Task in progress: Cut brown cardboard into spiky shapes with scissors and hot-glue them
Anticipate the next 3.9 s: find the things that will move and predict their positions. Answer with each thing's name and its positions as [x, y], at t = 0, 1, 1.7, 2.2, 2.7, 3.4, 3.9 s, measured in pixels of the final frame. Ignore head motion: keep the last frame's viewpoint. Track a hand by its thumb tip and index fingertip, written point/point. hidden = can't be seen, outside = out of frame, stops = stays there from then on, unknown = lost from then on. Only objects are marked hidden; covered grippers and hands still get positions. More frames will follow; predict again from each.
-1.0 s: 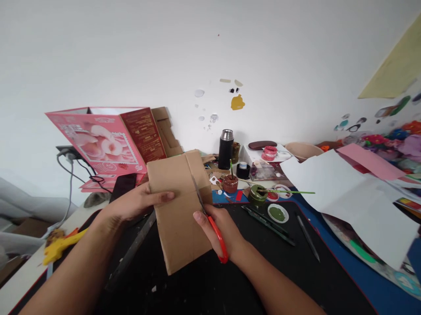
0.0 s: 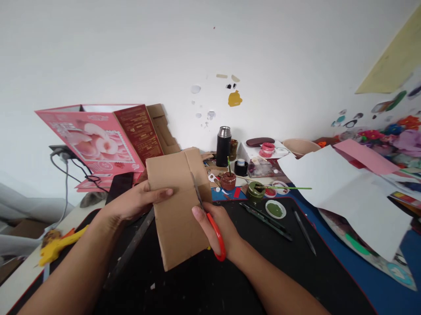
right hand: [192, 207]/[196, 223] [192, 206]/[191, 224] [192, 205]/[194, 226] [193, 205]/[193, 225] [193, 204]/[194, 225] [194, 206]/[186, 221] [190, 214]/[180, 213]

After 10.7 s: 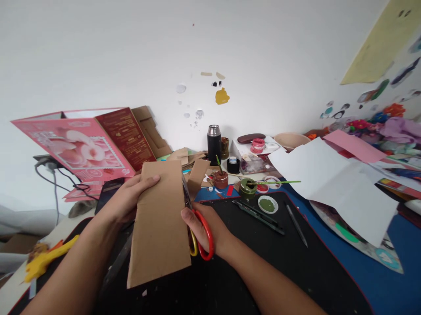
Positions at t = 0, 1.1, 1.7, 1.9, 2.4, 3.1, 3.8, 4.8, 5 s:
brown cardboard sheet: [160, 222] [171, 224] [171, 224] [170, 225] [168, 228] [172, 225] stops
narrow brown cardboard strip: [197, 177] [201, 175] [202, 176] [201, 175] [203, 177] [202, 176] [203, 175] [206, 177] [206, 177]
left hand: [166, 175]/[164, 178] [172, 183]/[171, 185] [173, 183]/[172, 186] [172, 182]/[171, 187] [172, 189]/[170, 189] [171, 183]/[172, 187] [175, 184]/[173, 184] [177, 185]/[171, 188] [177, 184]/[170, 189]

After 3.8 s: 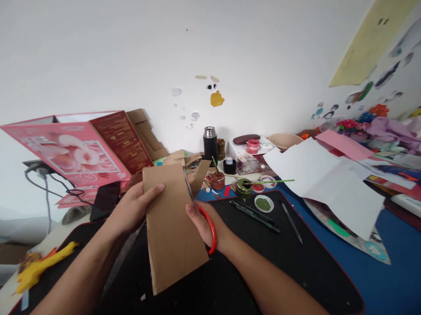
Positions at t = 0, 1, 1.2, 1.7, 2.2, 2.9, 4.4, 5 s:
brown cardboard sheet: [172, 226] [173, 228] [173, 228] [173, 227] [168, 237] [174, 236] [178, 237] [178, 238]
narrow brown cardboard strip: [200, 177] [202, 179] [203, 179] [202, 178] [205, 184] [207, 184] [209, 186] [211, 188]
left hand: [172, 186]/[170, 186] [174, 187]/[168, 190] [174, 186]/[168, 191] [172, 186]/[168, 191] [171, 193]/[170, 193] [174, 190]/[174, 196] [176, 196]/[174, 201] [176, 196]/[176, 200]
right hand: [186, 202]/[169, 210] [189, 198]/[171, 214] [190, 199]/[172, 217] [190, 199]/[171, 216] [186, 204]/[165, 212] [190, 199]/[170, 213] [196, 195]/[169, 206] [193, 196]/[172, 212]

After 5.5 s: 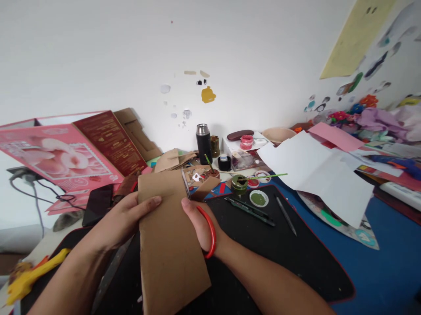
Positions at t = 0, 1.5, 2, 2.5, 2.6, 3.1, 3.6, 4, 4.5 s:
brown cardboard sheet: [170, 239] [179, 252] [170, 241] [170, 242] [169, 240] [166, 242] [162, 242] [161, 238] [144, 229]
scissors with red and yellow handles: [194, 207] [200, 198] [197, 197] [194, 203] [193, 203] [190, 209] [189, 208] [187, 212] [182, 214]
narrow brown cardboard strip: [205, 188] [214, 184] [206, 179] [203, 178] [203, 178] [209, 186] [207, 186] [206, 186] [204, 192]
left hand: [167, 196]/[168, 200] [177, 213]/[179, 212] [165, 199]/[168, 199] [167, 200]/[169, 202] [167, 199]/[168, 203] [166, 204]/[164, 204] [163, 204]/[159, 203] [160, 197]/[157, 198] [140, 188]/[142, 184]
right hand: [183, 196]/[164, 214] [194, 187]/[167, 201] [196, 187]/[166, 202] [184, 197]/[166, 210] [183, 196]/[166, 211] [175, 204]/[163, 207] [176, 204]/[160, 206] [173, 210]/[156, 210] [177, 212]/[164, 236]

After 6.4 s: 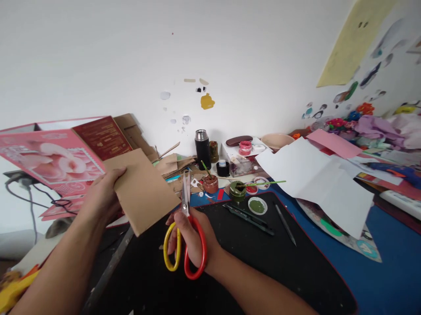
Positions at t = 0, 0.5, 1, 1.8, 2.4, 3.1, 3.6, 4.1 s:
brown cardboard sheet: [142, 190] [146, 186] [136, 241] [150, 256] [148, 257] [150, 259] [150, 261] [157, 258]
narrow brown cardboard strip: [168, 151] [156, 168] stops
left hand: [130, 171]/[132, 171] [137, 172]/[137, 172] [142, 189]/[139, 194] [160, 204]/[161, 208] [158, 211]/[159, 209] [160, 217]/[159, 213] [161, 219]/[158, 217] [169, 220]/[160, 217]
right hand: [177, 210]/[165, 224] [173, 211]/[164, 226] [168, 215]/[168, 227] [169, 212]/[161, 217] [169, 214]/[163, 222] [166, 215]/[160, 218] [165, 217]/[159, 217] [169, 212]/[160, 210]

